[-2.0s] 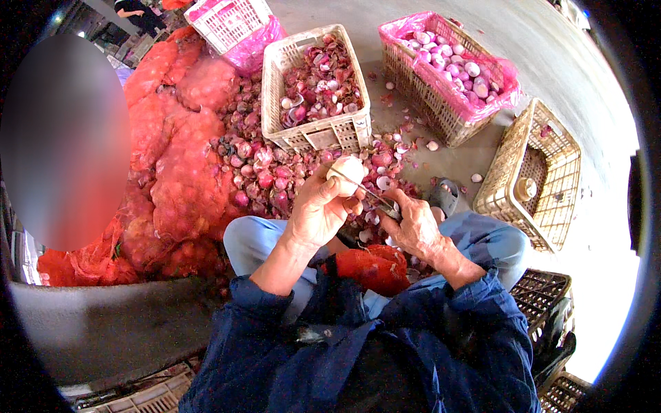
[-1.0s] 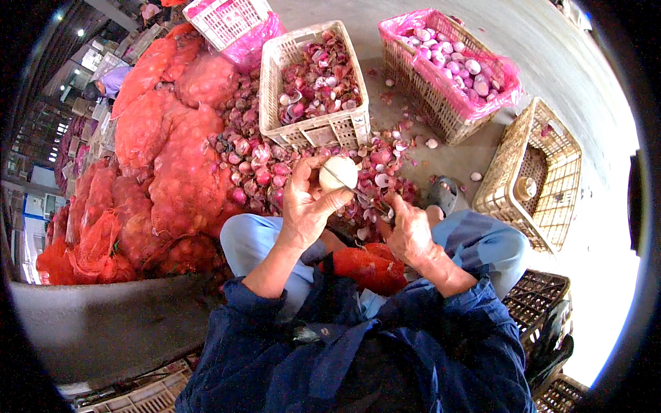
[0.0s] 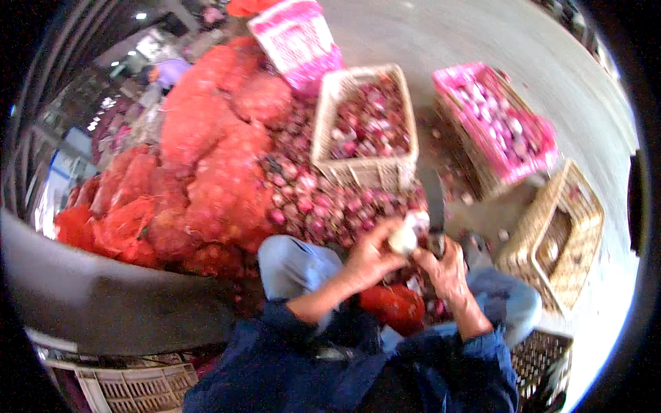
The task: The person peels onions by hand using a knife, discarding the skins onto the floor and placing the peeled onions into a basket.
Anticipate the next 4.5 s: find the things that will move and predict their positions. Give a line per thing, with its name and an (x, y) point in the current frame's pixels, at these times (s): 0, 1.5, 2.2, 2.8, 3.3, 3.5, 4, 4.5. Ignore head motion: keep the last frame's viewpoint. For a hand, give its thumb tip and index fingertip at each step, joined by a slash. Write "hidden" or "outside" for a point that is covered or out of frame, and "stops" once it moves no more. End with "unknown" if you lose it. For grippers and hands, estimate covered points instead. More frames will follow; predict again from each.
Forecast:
curved knife: (436, 215) (483, 197) (506, 188) (471, 200) (443, 181) (429, 182) (454, 198) (461, 209)
white peeled onion: (402, 240) (442, 231) (480, 192) hidden hidden hidden hidden hidden
pale piece of onion skin: (415, 221) (399, 174) hidden hidden hidden hidden hidden hidden
left hand: (403, 257)/(401, 224) (383, 187)/(388, 186) (384, 206)/(387, 208) (387, 249)/(377, 243) (385, 250)/(374, 244) (399, 256)/(385, 246) (397, 256)/(390, 245) (411, 260)/(403, 247)
right hand: (414, 252)/(417, 244) (449, 242)/(446, 222) (490, 187)/(483, 190) (448, 229)/(445, 220) (419, 214)/(415, 206) (407, 213)/(405, 206) (437, 219)/(439, 219) (443, 227)/(446, 231)

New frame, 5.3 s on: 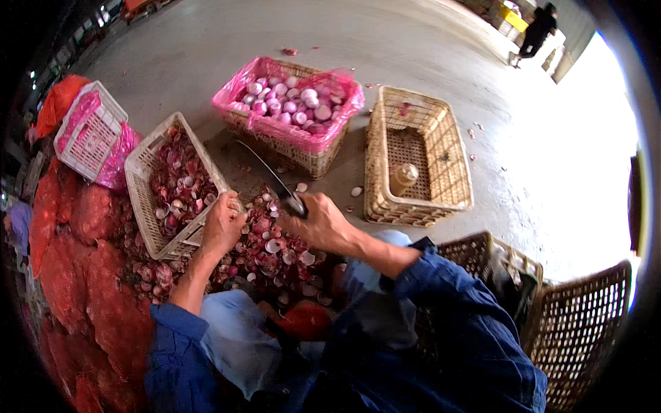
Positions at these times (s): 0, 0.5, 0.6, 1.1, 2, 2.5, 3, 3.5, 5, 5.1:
curved knife: (277, 183) (266, 188) (262, 179) (310, 212) (500, 143) (519, 155) (518, 180) (504, 158) (506, 176) (506, 159)
left hand: (255, 216)/(246, 195) (271, 240)/(273, 221) (278, 236)/(280, 222) (265, 280)/(260, 264) (261, 157)/(258, 149) (265, 87)/(262, 87) (328, 59)/(326, 61) (332, 43)/(330, 45) (384, 38)/(381, 40) (394, 36)/(392, 39)
right hand: (289, 219)/(295, 214) (269, 212)/(274, 205) (264, 203)/(269, 196) (309, 222)/(314, 211) (488, 143)/(489, 154) (502, 149)/(499, 160) (501, 173)/(498, 184) (481, 143)/(481, 158) (487, 160)/(486, 175) (486, 141)/(484, 157)

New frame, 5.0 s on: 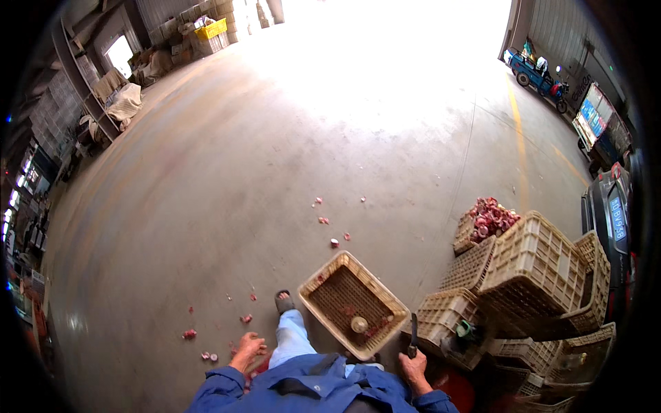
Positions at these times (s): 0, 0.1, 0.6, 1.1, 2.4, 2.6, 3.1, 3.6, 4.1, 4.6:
curved knife: (413, 337) (404, 331) (328, 284) (327, 272) (251, 187) (234, 165) (260, 87) (259, 55) (270, 33) (285, 21)
left hand: (264, 339)/(259, 334) (259, 325)/(254, 319) (206, 289)/(205, 288) (213, 241)/(214, 239) (189, 190)/(192, 190) (209, 159)/(211, 160) (202, 145)/(201, 147) (231, 73)/(230, 75) (227, 73)/(225, 76) (266, 29)/(266, 31)
right hand: (403, 354)/(407, 351) (394, 351)/(399, 349) (314, 298)/(319, 298) (303, 282)/(310, 282) (231, 194)/(237, 195) (217, 170)/(225, 171) (250, 93)/(255, 94) (252, 57)/(255, 59) (266, 34)/(268, 35) (281, 21)/(282, 22)

